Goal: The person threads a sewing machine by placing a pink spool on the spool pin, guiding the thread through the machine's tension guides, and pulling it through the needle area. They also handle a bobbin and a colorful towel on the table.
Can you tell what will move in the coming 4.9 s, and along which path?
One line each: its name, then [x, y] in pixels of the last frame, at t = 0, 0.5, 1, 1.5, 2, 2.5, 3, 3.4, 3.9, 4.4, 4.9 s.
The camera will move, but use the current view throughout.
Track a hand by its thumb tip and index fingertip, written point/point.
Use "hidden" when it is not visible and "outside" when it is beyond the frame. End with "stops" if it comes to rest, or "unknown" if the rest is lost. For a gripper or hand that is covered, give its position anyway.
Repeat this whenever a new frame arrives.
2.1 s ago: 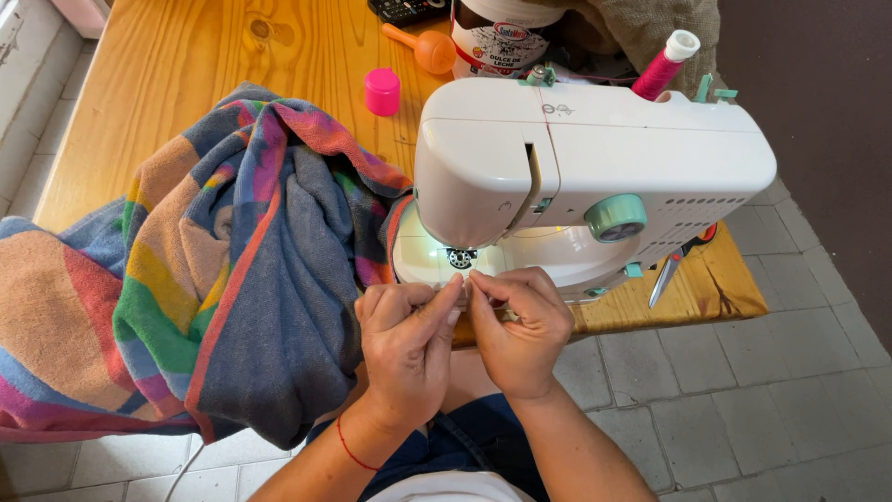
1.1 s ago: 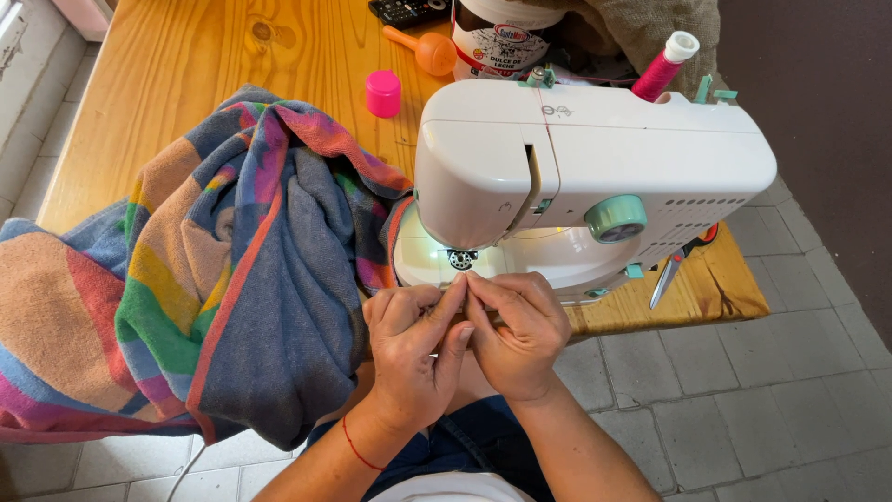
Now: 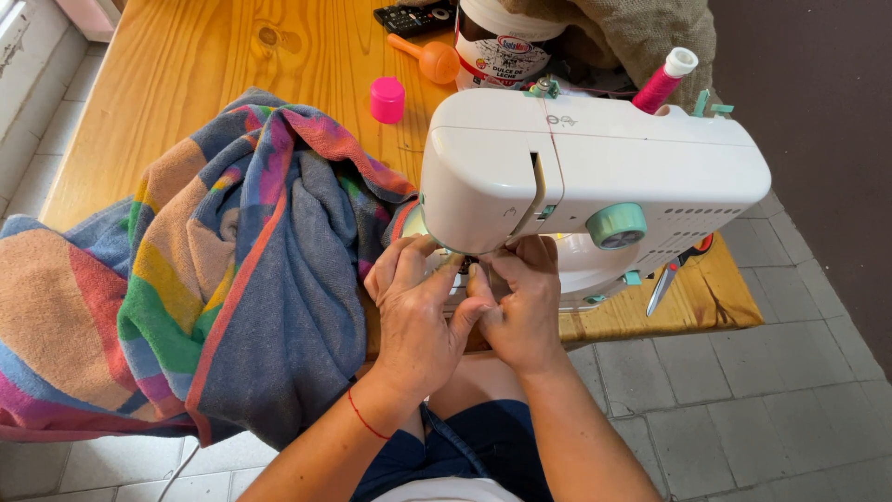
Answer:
left hand: [496, 301]/[467, 256] [495, 295]/[468, 256] [492, 292]/[467, 257] [492, 293]/[467, 259] [489, 288]/[462, 256] [446, 246]/[429, 251] [453, 239]/[449, 242] [448, 242]/[445, 240] [445, 249]/[443, 249] [450, 247]/[446, 241] [420, 254]/[422, 252]
right hand: [467, 261]/[465, 245] [466, 261]/[469, 251] [465, 260]/[468, 249] [465, 259]/[466, 248] [468, 263]/[471, 238] [478, 262]/[481, 230] [497, 267]/[492, 242] [495, 266]/[491, 253] [486, 266]/[483, 254] [490, 267]/[487, 270] [494, 265]/[494, 243]

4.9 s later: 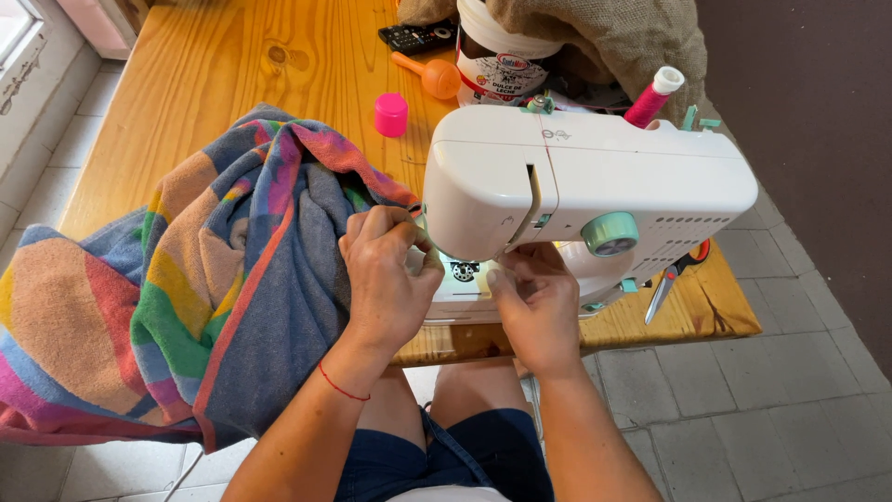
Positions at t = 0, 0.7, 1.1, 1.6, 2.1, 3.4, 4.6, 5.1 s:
pink sewing thread: [474, 266] [472, 294] [462, 283] [482, 262] stops
left hand: [424, 262]/[426, 260] [433, 263]/[431, 264] [432, 262]/[430, 260] [444, 251]/[437, 241] [446, 252]/[435, 241] [453, 258]/[437, 256] [445, 253]/[434, 257] [458, 248]/[439, 255]
right hand: [496, 273]/[496, 251] [486, 313]/[482, 304] [487, 298]/[480, 288] [526, 285]/[524, 245] [514, 273]/[516, 263] [507, 256]/[501, 262] [504, 245]/[501, 260] [504, 247]/[500, 265]

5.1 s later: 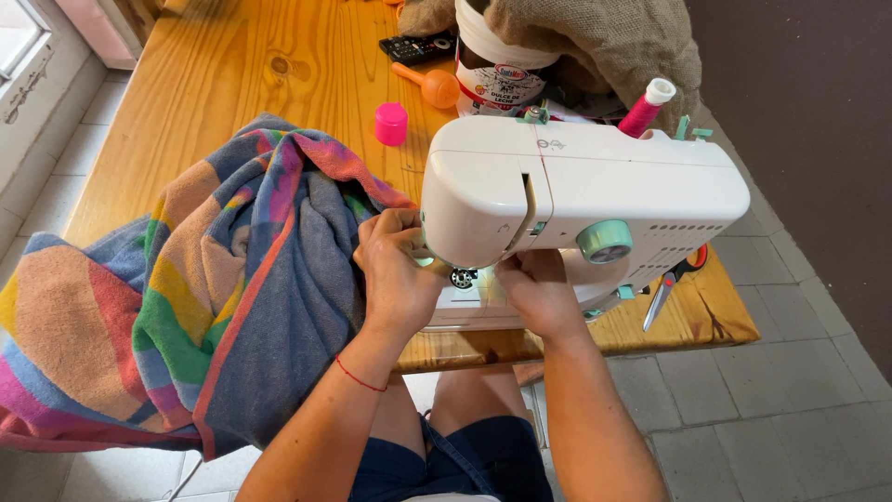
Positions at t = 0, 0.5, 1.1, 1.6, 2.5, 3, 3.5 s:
pink sewing thread: [481, 269] [453, 270] [425, 257] [430, 260] [433, 259] [422, 262] [413, 261]
left hand: [456, 255]/[437, 262] [430, 254]/[422, 256] [383, 227]/[378, 228] [373, 225]/[367, 230] [358, 221]/[353, 222] [360, 248]/[359, 245] [373, 251]/[371, 241]
right hand: [502, 254]/[497, 272] [478, 277]/[485, 260] [492, 288]/[506, 227] [487, 261]/[491, 279] [486, 277]/[499, 265] [495, 283]/[498, 276] [506, 253]/[512, 265]

